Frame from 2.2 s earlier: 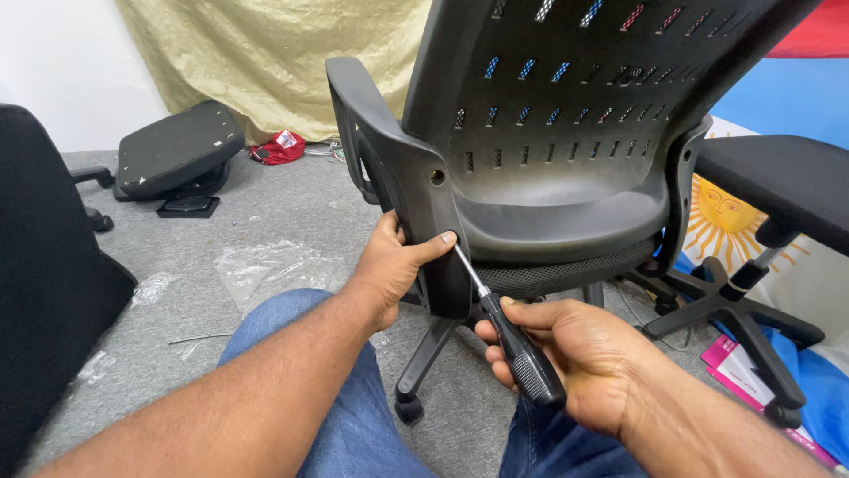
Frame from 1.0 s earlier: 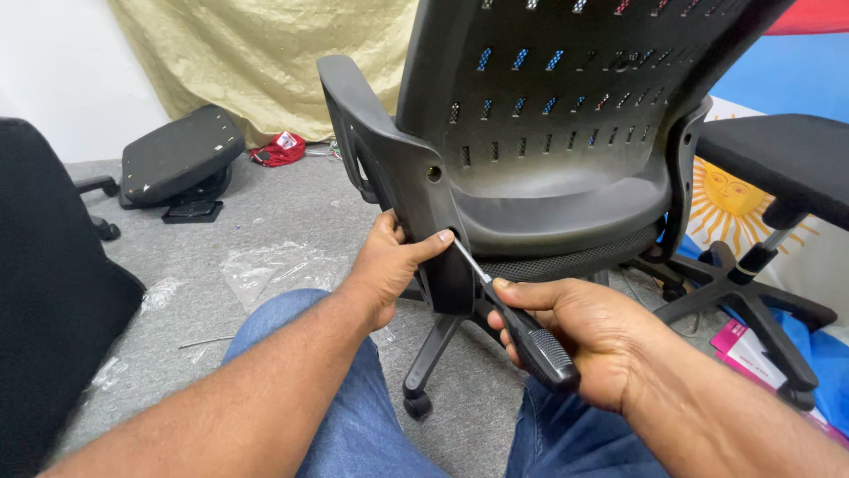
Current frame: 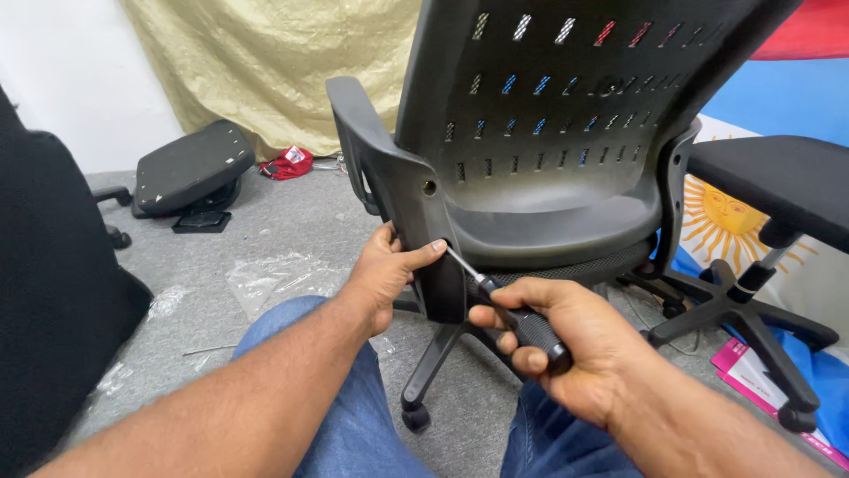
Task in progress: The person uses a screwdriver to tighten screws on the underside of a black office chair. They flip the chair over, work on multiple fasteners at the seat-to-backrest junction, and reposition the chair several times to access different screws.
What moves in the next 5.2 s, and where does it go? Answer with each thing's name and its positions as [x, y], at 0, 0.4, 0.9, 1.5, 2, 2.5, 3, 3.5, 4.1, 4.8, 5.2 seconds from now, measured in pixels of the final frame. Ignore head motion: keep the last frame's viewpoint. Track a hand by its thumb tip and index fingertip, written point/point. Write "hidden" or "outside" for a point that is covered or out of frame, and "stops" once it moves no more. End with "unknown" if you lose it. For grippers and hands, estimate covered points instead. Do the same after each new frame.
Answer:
black-handled screwdriver: [511, 313] [496, 308] [474, 307] [489, 324] [476, 304] [473, 337] [471, 308] [494, 340] [486, 293] [460, 245] [473, 273]
black office chair with perforated backrest: [536, 194] [515, 191] [521, 199] [521, 194] [521, 195] [522, 195] [519, 198] [518, 197] [521, 199] [512, 199] [519, 202]
left hand: [443, 245]/[417, 222] [430, 245]/[411, 232] [424, 247]/[407, 230] [434, 243]/[413, 230] [438, 244]/[409, 232] [432, 237]/[409, 223] [426, 242]/[416, 232] [406, 188]/[392, 181] [403, 189]/[406, 183] [389, 184]/[392, 189] [391, 186]/[397, 190]
right hand: [502, 294]/[491, 300] [496, 285]/[476, 294] [460, 329]/[463, 289] [490, 292]/[471, 308] [469, 301]/[469, 298] [473, 293]/[456, 302] [462, 306]/[461, 292] [489, 302]/[472, 328] [483, 271]/[464, 264] [445, 258]/[447, 247] [468, 246]/[451, 252]

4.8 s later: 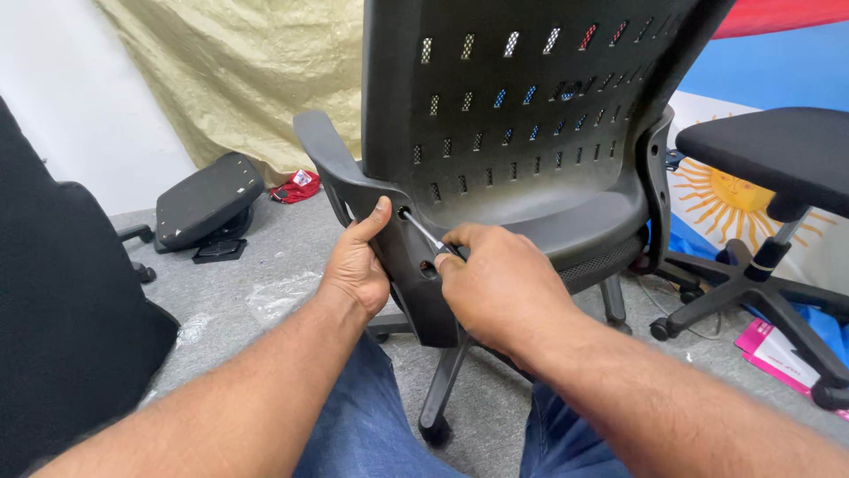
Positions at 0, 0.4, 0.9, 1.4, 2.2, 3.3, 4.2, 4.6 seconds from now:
black-handled screwdriver: [451, 251] [463, 277] [453, 275] [434, 285] [562, 306] [654, 296] [675, 244] [661, 248]
black office chair with perforated backrest: [504, 202] [511, 205] [508, 205] [512, 207] [432, 202] [442, 204] [456, 195] [459, 193]
left hand: [384, 198]/[389, 201] [385, 199]/[394, 202] [387, 199]/[397, 199] [375, 195]/[388, 199] [459, 250]/[472, 271] [541, 252]/[548, 273] [546, 255]/[551, 276] [548, 255]/[561, 271]
right hand: [436, 264]/[440, 254] [455, 252]/[442, 258] [460, 251]/[433, 268] [438, 250]/[421, 272] [562, 281]/[548, 290] [666, 277]/[626, 294] [680, 222]/[666, 232] [662, 224]/[656, 235]

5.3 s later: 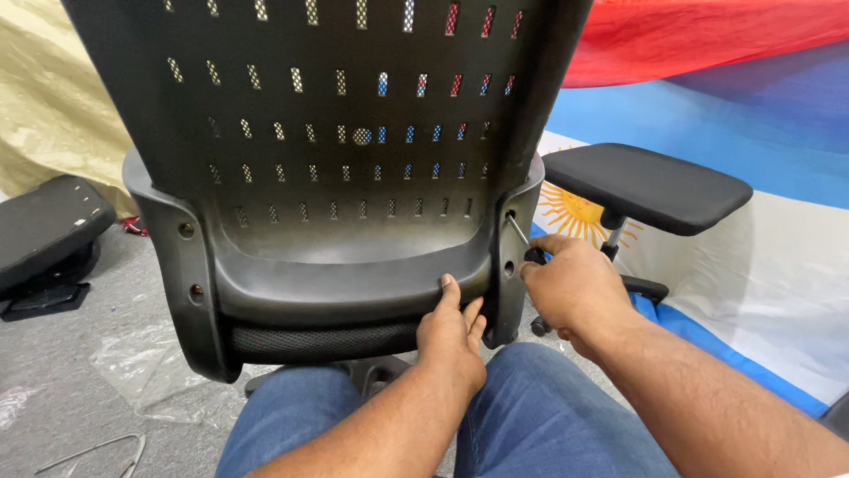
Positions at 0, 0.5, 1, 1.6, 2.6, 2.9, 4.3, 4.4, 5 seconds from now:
black-handled screwdriver: [533, 254] [539, 272] [536, 268] [547, 327] [541, 305] [541, 322] [419, 379] [420, 378] [425, 383]
black office chair with perforated backrest: [345, 223] [338, 229] [338, 223] [340, 231] [326, 226] [316, 222] [389, 242] [394, 240] [397, 236]
left hand: [447, 277]/[461, 293] [436, 277]/[453, 302] [458, 269]/[446, 295] [477, 272]/[469, 286] [446, 262]/[453, 305] [439, 262]/[450, 292] [304, 276]/[317, 289] [306, 272]/[322, 285] [303, 270]/[318, 275]
right hand: [526, 270]/[529, 252] [542, 254]/[533, 257] [552, 255]/[537, 260] [547, 318]/[543, 303] [545, 297]/[537, 311] [549, 305]/[526, 312] [408, 386]/[407, 362] [412, 388]/[409, 367] [427, 361]/[402, 389]

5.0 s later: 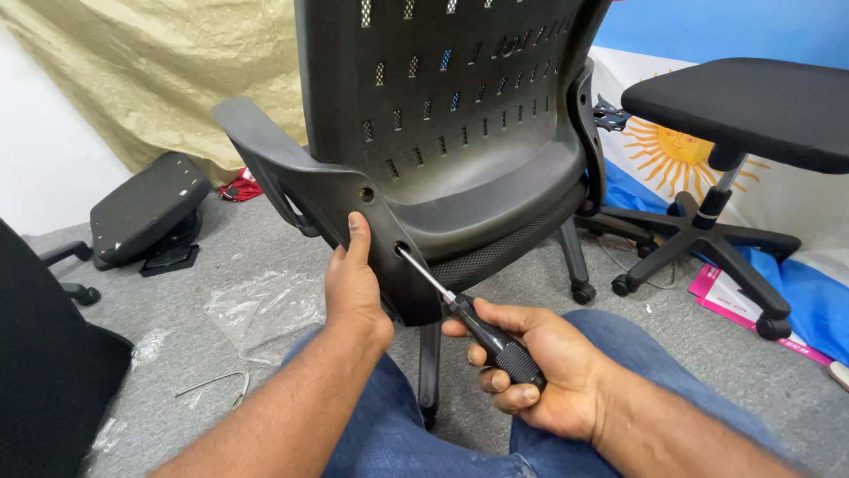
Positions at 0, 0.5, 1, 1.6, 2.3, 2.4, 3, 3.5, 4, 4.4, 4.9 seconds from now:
black-handled screwdriver: [475, 323] [460, 298] [453, 300] [449, 302] [444, 302] [463, 325] [456, 312] [448, 313] [455, 309] [462, 317] [463, 314]
black office chair with perforated backrest: [448, 175] [444, 173] [448, 169] [450, 171] [449, 171] [450, 172] [441, 164] [433, 168] [437, 162] [444, 169] [448, 161]
left hand: [353, 212]/[373, 220] [346, 212]/[367, 224] [348, 214]/[371, 226] [319, 182]/[345, 181] [325, 181]/[352, 185] [324, 181]/[352, 184] [363, 207]/[355, 209] [373, 226]/[354, 218] [385, 236]/[355, 217] [388, 238]/[362, 226] [396, 234]/[366, 221]
right hand: [476, 301]/[451, 327] [449, 296]/[462, 301] [437, 311]/[446, 286] [442, 321]/[436, 285] [439, 304]/[439, 293] [450, 302]/[442, 304] [457, 282]/[433, 285] [447, 286]/[421, 281] [459, 289]/[438, 297] [456, 299]/[451, 302] [451, 297]/[446, 295]

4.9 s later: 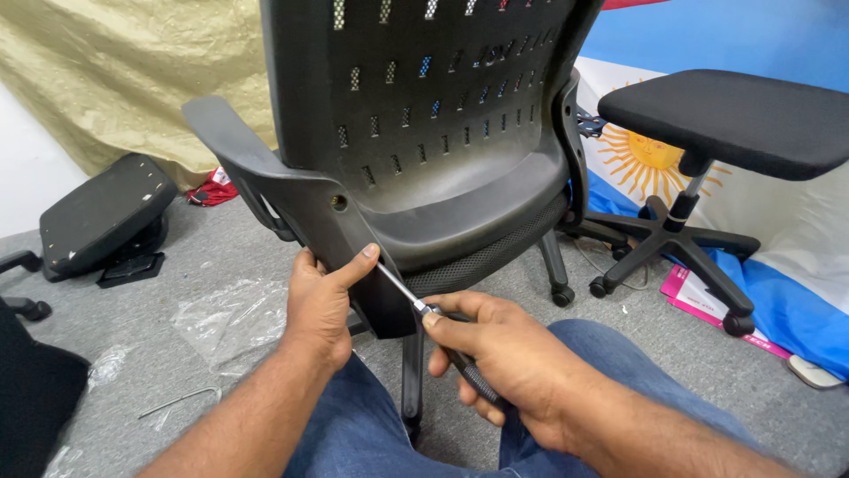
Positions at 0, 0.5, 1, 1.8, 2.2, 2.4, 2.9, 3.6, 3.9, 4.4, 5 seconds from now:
black-handled screwdriver: [444, 335] [456, 339] [451, 337] [429, 321] [436, 342] [430, 320] [414, 324] [430, 341] [402, 305] [408, 275] [429, 277]
black office chair with perforated backrest: [427, 175] [434, 179] [435, 183] [429, 185] [424, 185] [424, 183] [430, 185] [417, 187] [429, 192] stops
left hand: [374, 250]/[343, 236] [385, 249]/[352, 238] [379, 249]/[349, 235] [357, 251]/[341, 237] [351, 252]/[335, 239] [351, 251]/[335, 239] [349, 249]/[335, 236] [307, 214]/[305, 205] [309, 205]/[309, 194] [316, 209]/[314, 199] [324, 212]/[317, 199]
right hand: [432, 318]/[426, 314] [439, 319]/[433, 310] [433, 316]/[430, 306] [411, 324]/[417, 296] [422, 306]/[397, 311] [412, 329]/[402, 288] [388, 334]/[385, 307] [418, 317]/[399, 296] [397, 278]/[375, 268] [399, 281]/[387, 253] [442, 256]/[406, 273]

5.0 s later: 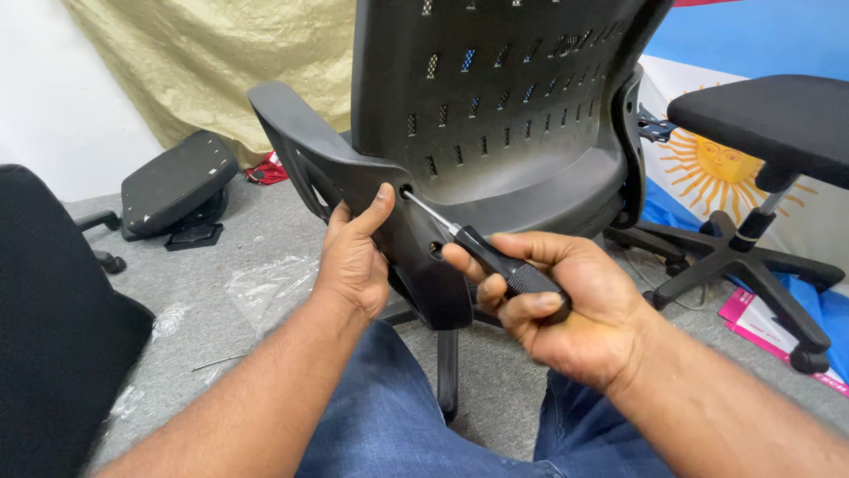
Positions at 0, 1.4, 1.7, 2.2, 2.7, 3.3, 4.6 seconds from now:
black-handled screwdriver: [488, 258] [477, 234] [474, 251] [479, 253] [484, 241] [469, 233] [473, 241]
left hand: [387, 188]/[379, 177] [387, 190]/[380, 182] [390, 197]/[379, 196] stops
right hand: [504, 238]/[465, 252] [473, 250]/[474, 219] [479, 223]/[456, 235] [478, 236]/[466, 228] [511, 214]/[481, 249] [460, 245]/[461, 223] [502, 216]/[464, 241]

